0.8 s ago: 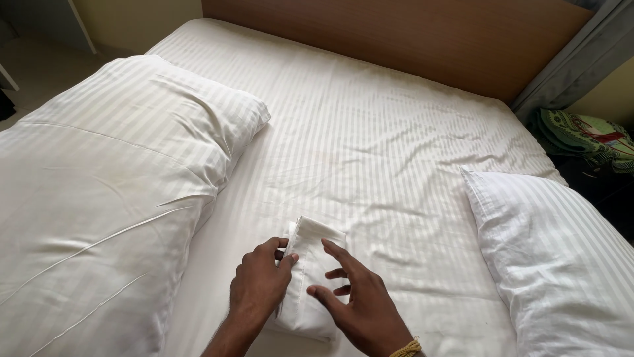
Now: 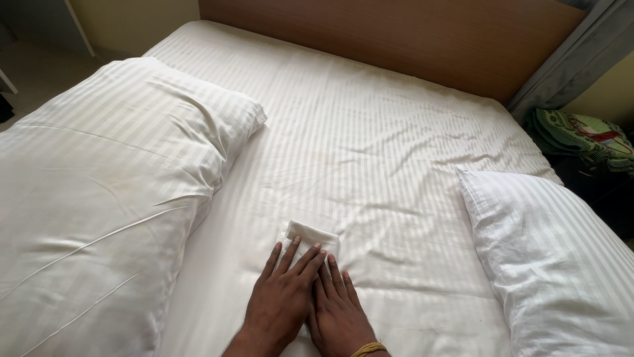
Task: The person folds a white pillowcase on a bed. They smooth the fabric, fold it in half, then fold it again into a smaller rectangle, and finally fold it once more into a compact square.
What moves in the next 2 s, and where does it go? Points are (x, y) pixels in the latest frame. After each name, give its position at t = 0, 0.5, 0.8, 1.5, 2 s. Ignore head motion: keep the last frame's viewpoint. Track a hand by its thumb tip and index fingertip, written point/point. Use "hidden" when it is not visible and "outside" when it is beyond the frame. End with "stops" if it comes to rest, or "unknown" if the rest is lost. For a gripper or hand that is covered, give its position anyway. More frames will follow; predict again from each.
left hand: (312, 279)/(319, 251) (328, 269)/(305, 231) (319, 269)/(321, 240) (325, 277)/(316, 237) (344, 299)/(320, 239)
right hand: (307, 301)/(314, 262) (318, 296)/(351, 249) (331, 271)/(336, 240) (340, 263)/(344, 241) (340, 265)/(339, 245)

